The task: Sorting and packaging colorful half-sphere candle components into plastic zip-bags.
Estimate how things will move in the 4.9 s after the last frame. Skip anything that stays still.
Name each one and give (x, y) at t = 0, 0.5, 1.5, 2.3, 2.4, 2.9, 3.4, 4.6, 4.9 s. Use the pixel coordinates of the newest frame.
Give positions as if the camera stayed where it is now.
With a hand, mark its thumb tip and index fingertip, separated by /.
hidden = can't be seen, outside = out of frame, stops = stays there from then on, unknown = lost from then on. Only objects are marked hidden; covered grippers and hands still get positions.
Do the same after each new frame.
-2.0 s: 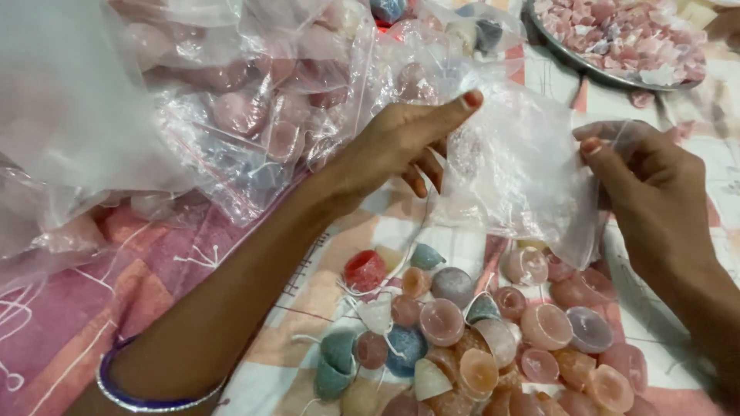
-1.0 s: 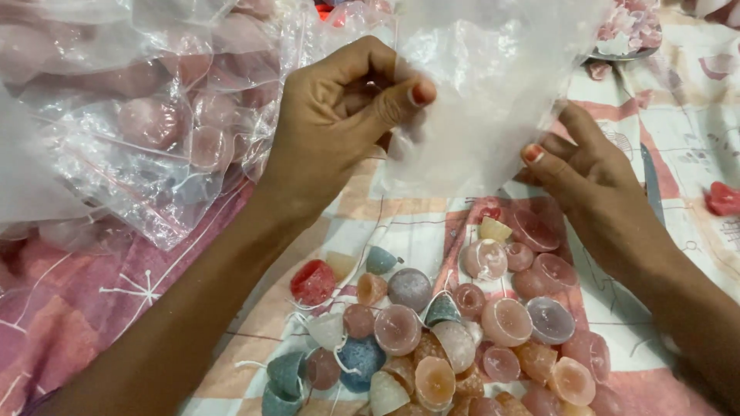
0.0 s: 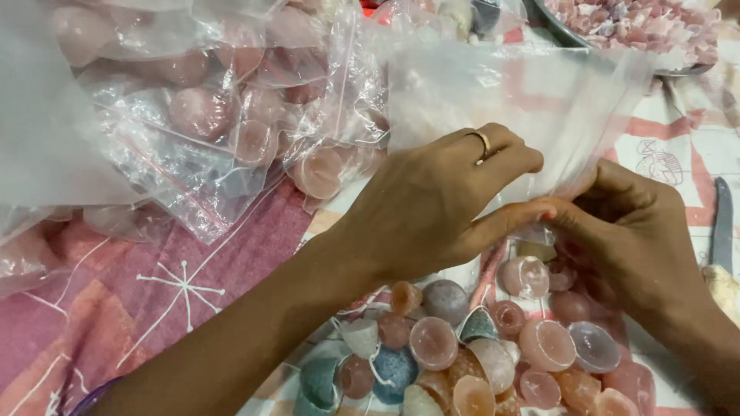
clear plastic zip bag: (515, 116) (518, 112) (519, 164) (495, 197) (496, 200) (484, 186) (492, 183) (499, 180) (495, 189)
glossy pale pink half-sphere: (524, 277) (524, 277) (524, 277) (524, 277) (524, 277) (524, 277) (607, 188) hidden hidden
peach-pink half-sphere: (547, 344) (547, 344) (547, 344) (547, 344) (547, 344) (547, 344) (547, 344) (575, 283) (592, 172)
left hand: (550, 217)/(535, 164) (518, 181)/(508, 174) (541, 339)/(624, 172) (499, 280)/(564, 179) (501, 278)/(561, 175) (494, 269)/(545, 140) (514, 271)/(546, 129) (506, 258)/(547, 126) (516, 267)/(553, 144)
right hand: (546, 200)/(542, 205) (549, 203)/(545, 202) (496, 282)/(495, 247) (532, 254)/(517, 247) (540, 243)/(521, 236) (532, 285)/(518, 233) (584, 224)/(639, 175) (599, 305)/(580, 241) (585, 207)/(623, 160)

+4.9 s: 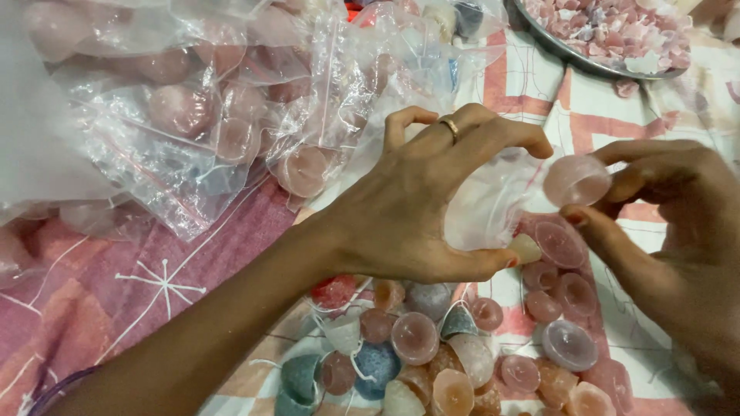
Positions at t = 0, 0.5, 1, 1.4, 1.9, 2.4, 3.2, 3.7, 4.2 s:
clear plastic zip bag: (486, 196) (481, 186) (482, 183) (482, 184) (487, 192) (482, 180) (420, 143) (436, 149) (455, 168)
dusty pink half-sphere: (576, 295) (576, 295) (637, 324) (643, 371) (551, 208) hidden hidden hidden hidden
dusty pink half-sphere: (607, 380) (607, 380) (607, 380) (607, 380) (570, 242) hidden hidden hidden hidden
light mauve half-sphere: (415, 337) (415, 337) (415, 337) (415, 337) (415, 337) (415, 337) (415, 337) (397, 327) (553, 230)
whitish half-sphere: (472, 357) (472, 357) (472, 357) (472, 357) (472, 357) (472, 357) (472, 357) (430, 317) (626, 261)
left hand: (506, 273)/(540, 153) (492, 256)/(535, 140) (493, 261)/(541, 131) (488, 260)/(538, 127) (502, 271)/(545, 139) (494, 249)/(539, 128) (403, 92)/(451, 70) (433, 112)/(474, 80) (461, 132)/(511, 117)
right hand: (572, 214)/(607, 169) (593, 271)/(595, 262) (641, 346)/(606, 295) outside/(610, 363) (569, 216)/(565, 194) (538, 224)/(533, 167) (497, 391)/(457, 373) (434, 361)/(404, 304) (558, 274)/(581, 217)

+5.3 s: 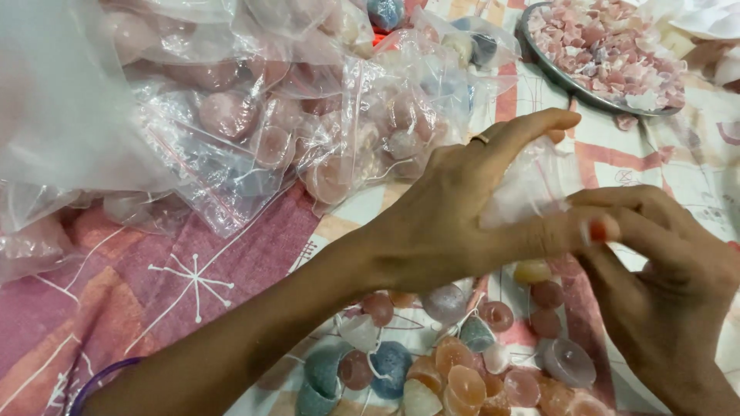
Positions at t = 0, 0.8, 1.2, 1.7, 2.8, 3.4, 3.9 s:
clear plastic zip bag: (520, 191) (519, 211) (537, 208) (543, 220) (535, 217) (535, 219) (542, 237)
left hand: (573, 231)/(564, 131) (478, 132)/(509, 123) (553, 190)/(535, 111) (525, 182)/(506, 170) (516, 163)/(505, 158) (519, 165)/(511, 166) (548, 206)/(544, 200)
right hand: (565, 235)/(576, 211) (551, 245)/(540, 201) (580, 239)/(573, 194) (631, 226)/(662, 201) (637, 200)/(637, 193) (640, 209)/(644, 220) (616, 237)/(628, 237)

